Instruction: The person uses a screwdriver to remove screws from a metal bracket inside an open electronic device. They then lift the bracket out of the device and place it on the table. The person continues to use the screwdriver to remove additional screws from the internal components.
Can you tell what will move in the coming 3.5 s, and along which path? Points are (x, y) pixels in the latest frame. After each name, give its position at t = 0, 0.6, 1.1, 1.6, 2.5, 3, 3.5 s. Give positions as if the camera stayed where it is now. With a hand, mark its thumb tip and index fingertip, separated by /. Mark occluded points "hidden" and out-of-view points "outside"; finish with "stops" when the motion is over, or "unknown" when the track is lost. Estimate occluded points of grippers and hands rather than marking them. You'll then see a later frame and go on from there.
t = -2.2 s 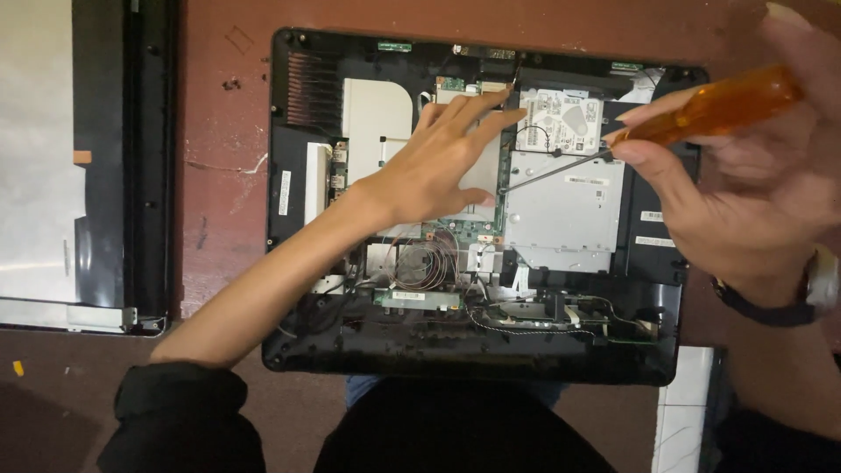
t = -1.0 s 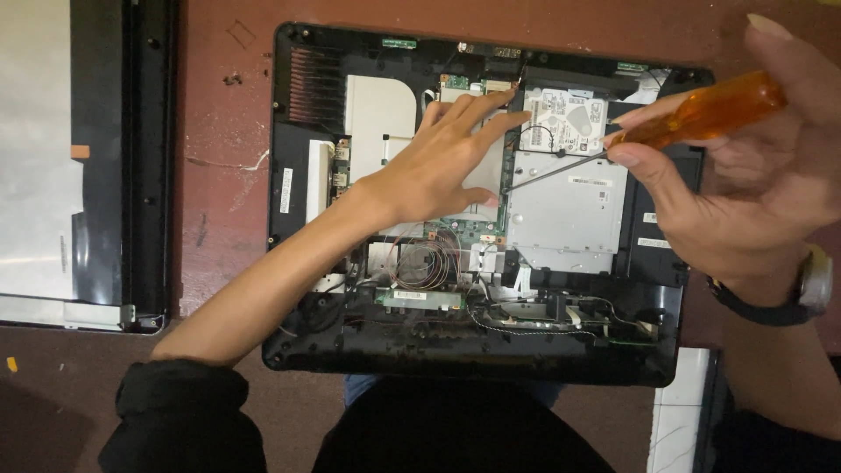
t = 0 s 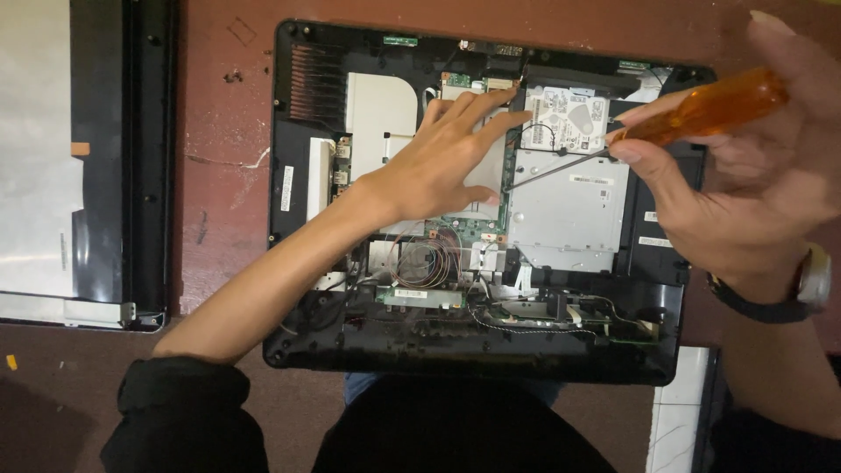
orange-handled screwdriver: (665, 126) (698, 129) (716, 131) (705, 140) (701, 143) (713, 137) (688, 131)
left hand: (494, 200)/(530, 113) (515, 202)/(524, 167) (522, 194)/(518, 188) (520, 203)/(502, 191) (522, 202)/(512, 192) (526, 197)/(513, 187) (515, 184)/(523, 177)
right hand: (615, 130)/(745, 31) (684, 133)/(685, 112) (717, 159)/(743, 118) (700, 154)/(690, 133) (696, 140)/(682, 142) (704, 128)/(737, 131) (648, 115)/(680, 128)

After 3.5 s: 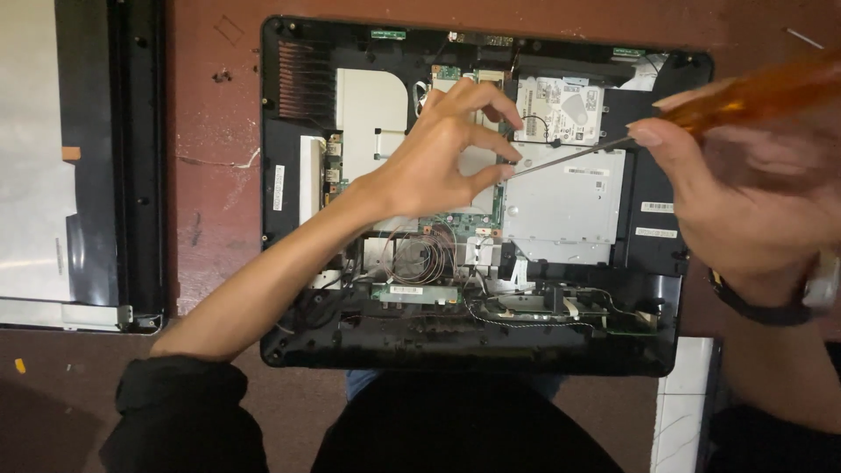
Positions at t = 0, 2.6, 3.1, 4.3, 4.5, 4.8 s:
orange-handled screwdriver: (686, 120) (662, 143) (649, 130) (633, 133) (633, 134) (626, 139)
left hand: (511, 178)/(518, 170) (511, 190)/(507, 184) (494, 191)/(512, 185) (510, 187)/(512, 187) stops
right hand: (645, 104)/(678, 117) (620, 153)/(689, 132) (589, 132)/(761, 36) (570, 143)/(713, 36) (573, 147)/(716, 41) (565, 152)/(701, 46)

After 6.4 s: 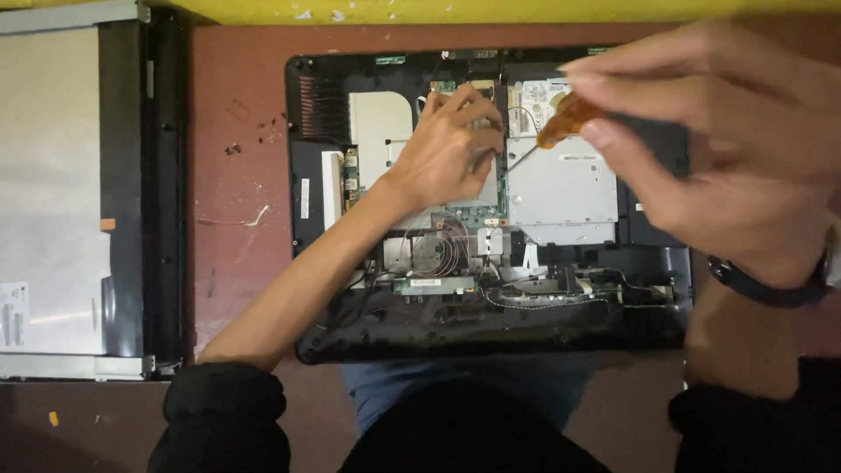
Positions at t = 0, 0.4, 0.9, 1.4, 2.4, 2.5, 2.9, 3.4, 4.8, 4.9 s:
orange-handled screwdriver: (557, 130) (580, 123) (576, 123) (575, 128) (574, 130) (579, 133) (583, 137) (575, 134) (579, 124) (580, 127)
left hand: (478, 157)/(492, 161) (473, 160)/(487, 165) (473, 166)/(502, 144) stops
right hand: (579, 114)/(589, 80) (629, 104)/(642, 61) (601, 105)/(649, 65) (621, 123)/(641, 78) (621, 122)/(635, 97) (600, 121)/(632, 94) (603, 157)/(628, 118) (607, 132)/(626, 107) (612, 110)/(626, 92) (599, 118)/(630, 90)

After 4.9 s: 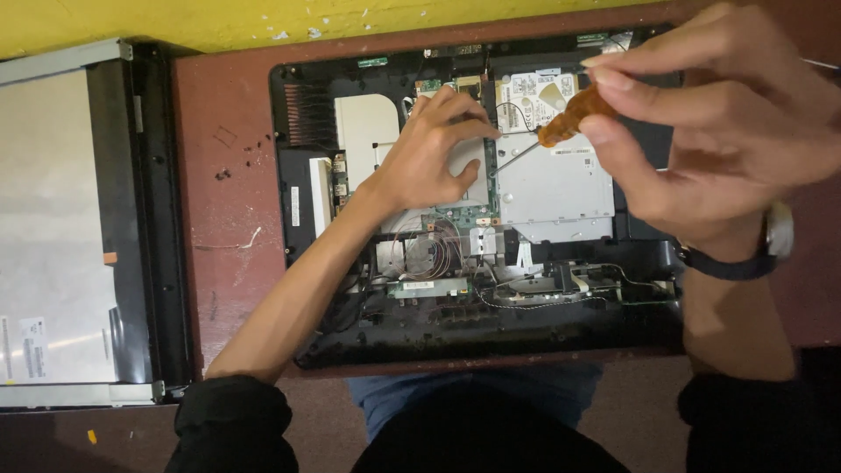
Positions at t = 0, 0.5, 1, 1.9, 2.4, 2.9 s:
orange-handled screwdriver: (561, 126) (566, 117) (655, 188) (739, 198) (703, 134) (703, 134)
left hand: (470, 163)/(497, 139) (473, 158)/(499, 134) (499, 156)/(502, 151) (213, 207)/(206, 212) (135, 219)/(113, 238) (47, 253)/(8, 280)
right hand: (580, 116)/(609, 86) (590, 104)/(608, 74) (677, 202)/(732, 163) (750, 178)/(791, 156) (697, 147)/(715, 119) (551, 197)/(565, 176)

